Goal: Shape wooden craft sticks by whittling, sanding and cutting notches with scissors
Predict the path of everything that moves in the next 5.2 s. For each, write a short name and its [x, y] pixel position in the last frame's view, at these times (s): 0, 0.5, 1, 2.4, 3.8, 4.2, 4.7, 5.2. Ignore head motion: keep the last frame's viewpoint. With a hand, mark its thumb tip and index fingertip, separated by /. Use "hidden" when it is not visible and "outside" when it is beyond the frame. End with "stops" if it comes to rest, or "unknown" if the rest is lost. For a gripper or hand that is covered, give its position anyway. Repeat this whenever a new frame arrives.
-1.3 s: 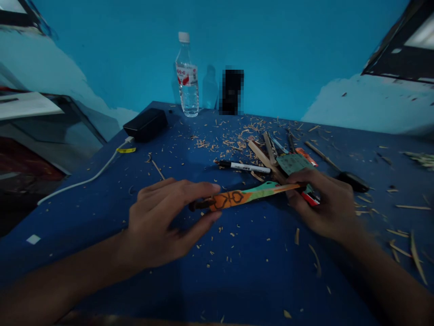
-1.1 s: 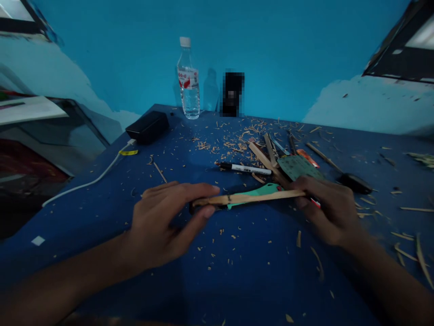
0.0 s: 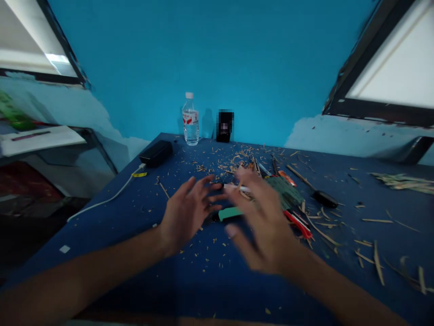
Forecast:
wide wooden craft stick with black pattern: hidden hidden hidden [223, 191] [212, 189] [209, 200] [221, 208] [205, 160]
scissors with red and yellow handles: hidden hidden [270, 178] [270, 178] [270, 178] [270, 178] [272, 179] [288, 153]
dark green sandpaper piece: [285, 190] [285, 190] [285, 190] [285, 190] [291, 183] hidden hidden hidden

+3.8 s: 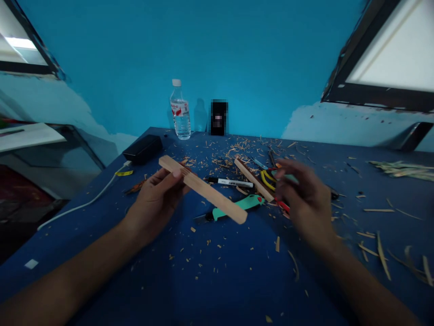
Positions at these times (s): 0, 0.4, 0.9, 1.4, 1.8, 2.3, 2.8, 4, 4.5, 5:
wide wooden craft stick with black pattern: [203, 189] [198, 203] [213, 212] [190, 156] hidden hidden hidden hidden hidden hidden
scissors with red and yellow handles: [269, 174] [269, 174] [270, 175] [287, 146] [290, 132] hidden hidden hidden hidden hidden
dark green sandpaper piece: [292, 179] hidden hidden hidden hidden [247, 163] stops
left hand: [185, 168]/[183, 168] [203, 187]/[196, 180] [219, 236]/[225, 219] [205, 171]/[211, 166] unknown
right hand: [280, 181]/[279, 161] [271, 180]/[273, 179] [266, 176]/[270, 173] [277, 146]/[268, 149] [285, 111]/[262, 125] unknown

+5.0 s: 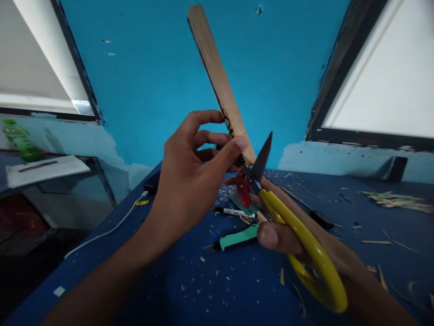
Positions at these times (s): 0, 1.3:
wide wooden craft stick with black pattern: [221, 86] [222, 104]
scissors with red and yellow handles: [269, 199] [259, 200]
left hand: [253, 136]/[236, 122] [242, 135]/[238, 138]
right hand: [248, 236]/[239, 151] [239, 213]/[234, 191]

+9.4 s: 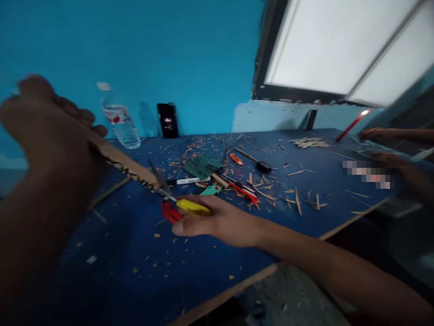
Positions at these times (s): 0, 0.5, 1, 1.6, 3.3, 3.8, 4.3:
wide wooden craft stick with black pattern: hidden [125, 163] [123, 163] [70, 166] [66, 163] [110, 161] [105, 153]
scissors with red and yellow handles: [175, 201] [173, 205] [168, 204] [162, 236] [208, 176] [159, 187] [159, 187]
right hand: [175, 236]/[192, 225] [181, 230]/[178, 220] [168, 216]/[169, 215] [160, 290]/[156, 232] [210, 178]/[214, 171] [144, 193]/[107, 144] [139, 128]/[120, 103]

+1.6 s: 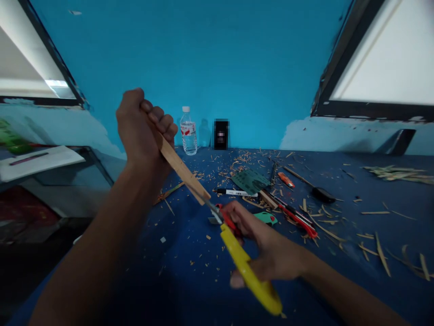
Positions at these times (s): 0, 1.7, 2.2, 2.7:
wide wooden craft stick with black pattern: [176, 164] [173, 162] [192, 163] [234, 164]
scissors with red and yellow handles: [229, 235] [255, 188] [255, 195] [255, 195]
left hand: [139, 95]/[144, 111] [156, 106]/[152, 118] [185, 119]/[190, 127] [220, 114]/[224, 129]
right hand: [234, 284]/[225, 230] [258, 190]/[262, 184] [235, 196]/[226, 156] [260, 149]/[254, 132]

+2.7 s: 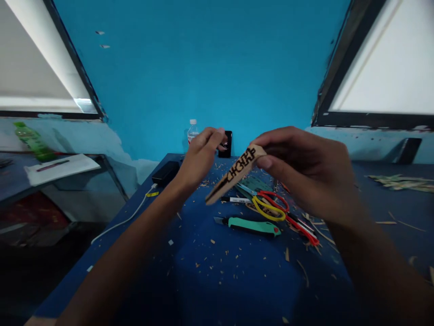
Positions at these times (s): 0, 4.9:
wide wooden craft stick with black pattern: [235, 173] [209, 155]
scissors with red and yellow handles: [266, 203] [256, 234]
left hand: [224, 130]/[228, 142] [188, 131]/[197, 138]
right hand: [256, 161]/[251, 148] [252, 255]/[247, 257]

